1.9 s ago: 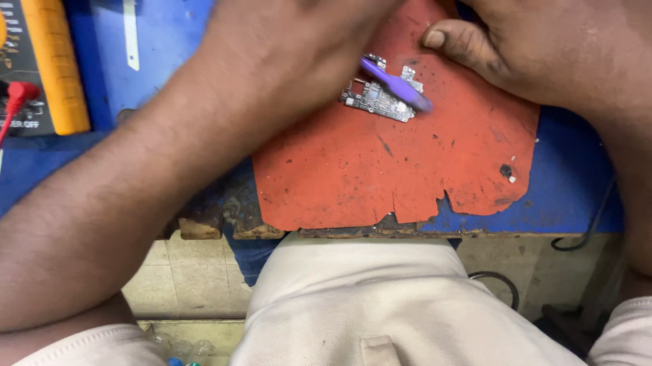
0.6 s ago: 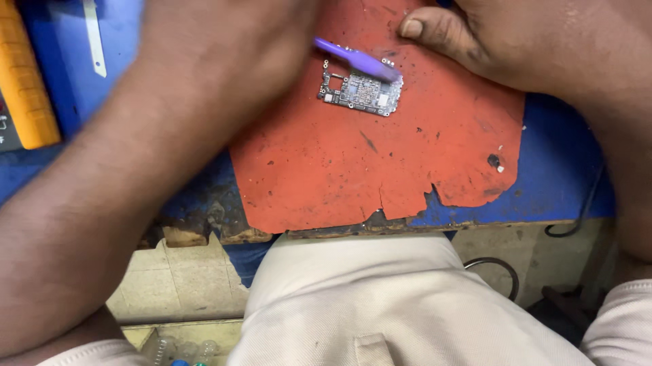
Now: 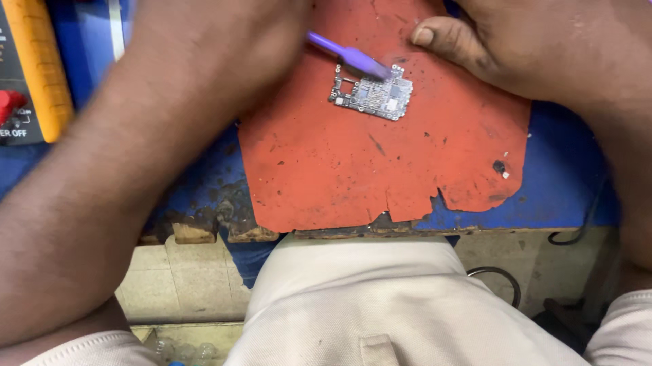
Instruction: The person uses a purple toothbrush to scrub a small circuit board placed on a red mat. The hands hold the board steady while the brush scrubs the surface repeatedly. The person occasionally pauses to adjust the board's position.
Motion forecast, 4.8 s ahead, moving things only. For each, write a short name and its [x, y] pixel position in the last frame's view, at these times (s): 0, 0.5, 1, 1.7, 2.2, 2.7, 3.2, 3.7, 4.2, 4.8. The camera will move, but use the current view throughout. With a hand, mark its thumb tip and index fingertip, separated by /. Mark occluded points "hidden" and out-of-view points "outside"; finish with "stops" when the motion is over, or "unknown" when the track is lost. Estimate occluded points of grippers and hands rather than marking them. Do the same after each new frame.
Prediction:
purple toothbrush: [381, 62] outside [384, 14] outside outside [400, 14] [396, 66] [401, 67] [423, 60] [417, 59]

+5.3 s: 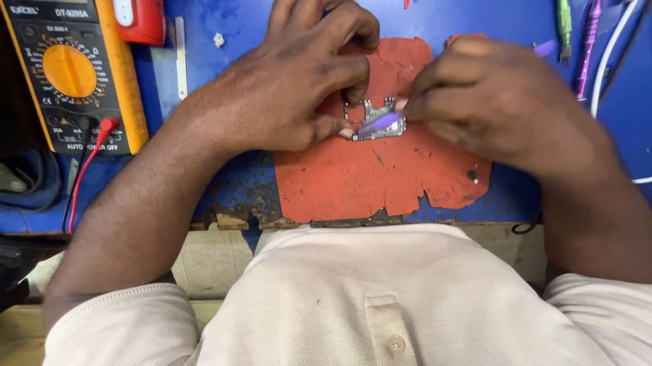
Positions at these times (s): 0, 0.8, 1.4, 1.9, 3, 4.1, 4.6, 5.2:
purple toothbrush: [392, 118] [420, 94] [404, 108] [383, 110] [408, 115] [392, 114] [407, 114] [404, 115]
left hand: [335, 131]/[343, 100] [338, 125]/[358, 98] [347, 88]/[348, 81] [353, 88]/[350, 76] stops
right hand: [425, 121]/[413, 111] [443, 106]/[432, 91] [436, 124]/[415, 111] [425, 122]/[413, 113] [443, 134]/[417, 114] stops

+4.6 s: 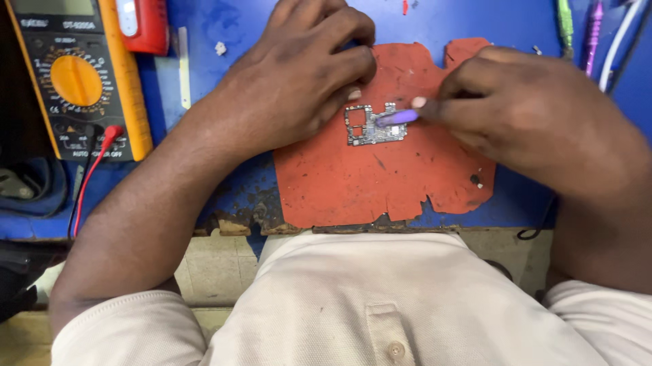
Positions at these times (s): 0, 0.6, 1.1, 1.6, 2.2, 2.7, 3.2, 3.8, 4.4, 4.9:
purple toothbrush: [411, 116] [408, 117] [384, 130] [414, 129] [396, 137] [378, 140] [400, 118] [409, 118] [410, 116] [433, 87]
right hand: [449, 133]/[418, 113] [445, 135]/[418, 117] [442, 146]/[419, 132] [452, 149]/[420, 129] [440, 157]/[402, 136] [439, 157]/[406, 139] [443, 136]/[415, 119] [450, 131]/[414, 113] [450, 135]/[423, 111] [464, 99]/[462, 90]

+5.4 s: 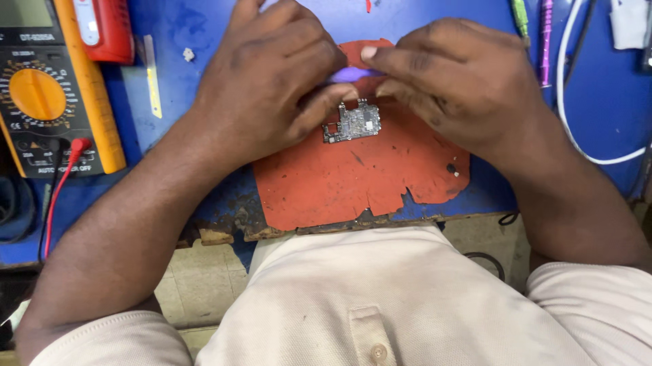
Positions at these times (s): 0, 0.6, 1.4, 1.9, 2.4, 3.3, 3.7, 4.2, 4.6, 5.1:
purple toothbrush: [359, 73] hidden hidden hidden hidden [389, 123] [390, 108] [371, 122] [378, 124] [381, 121]
left hand: [345, 99]/[330, 68] [346, 96]/[332, 52] [345, 121]/[336, 88] [339, 119]/[334, 84] [332, 115]/[330, 85] [314, 100]/[321, 82] [313, 100]/[319, 77] stops

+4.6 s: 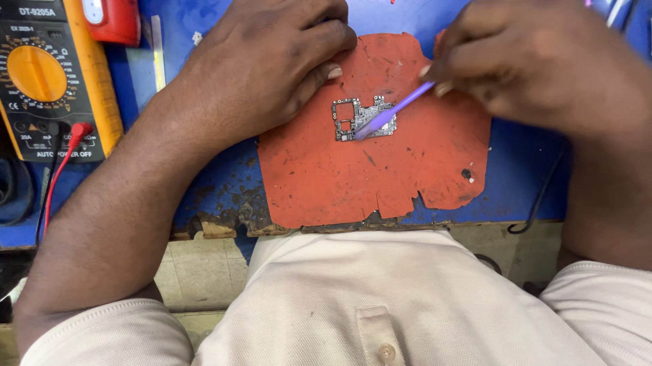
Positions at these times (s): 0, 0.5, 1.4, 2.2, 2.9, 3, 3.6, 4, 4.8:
purple toothbrush: [401, 106] [404, 104] [410, 123] [405, 121] [410, 106] [390, 109] [407, 98] [403, 101] [430, 92]
right hand: [456, 81]/[436, 74] [453, 104]/[443, 86] [456, 131]/[448, 114] [438, 119]/[449, 110] [450, 111]/[447, 93] [449, 117]/[448, 99] [454, 105]/[457, 89] [460, 109]/[462, 92] [476, 70]/[460, 72]

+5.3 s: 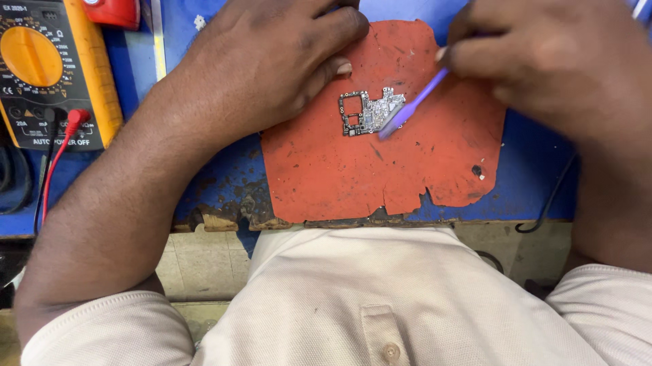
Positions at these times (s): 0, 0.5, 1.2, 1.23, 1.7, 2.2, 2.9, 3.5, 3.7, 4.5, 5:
purple toothbrush: [420, 99] [437, 81] [402, 95] [398, 98] [428, 80] [397, 95] [397, 87] [394, 94] [423, 88] [392, 86] [428, 94]
left hand: [344, 72]/[350, 35] [334, 105]/[352, 45] [334, 107]/[354, 46] [334, 107]/[354, 46] [335, 108]/[355, 46] [342, 101]/[357, 45] [343, 91]/[355, 44] [341, 89]/[353, 45] [336, 89]/[350, 43] [335, 90]/[348, 38] [336, 95]/[349, 43]
right hand: [481, 56]/[465, 52] [484, 54]/[471, 51] [475, 74]/[451, 61] [470, 78]/[449, 69] [466, 64]/[455, 56] [476, 94]/[460, 81] [478, 98]/[464, 84] [484, 102]/[467, 90] [499, 98]/[477, 86] [480, 90]/[460, 82] [495, 102]/[473, 87]

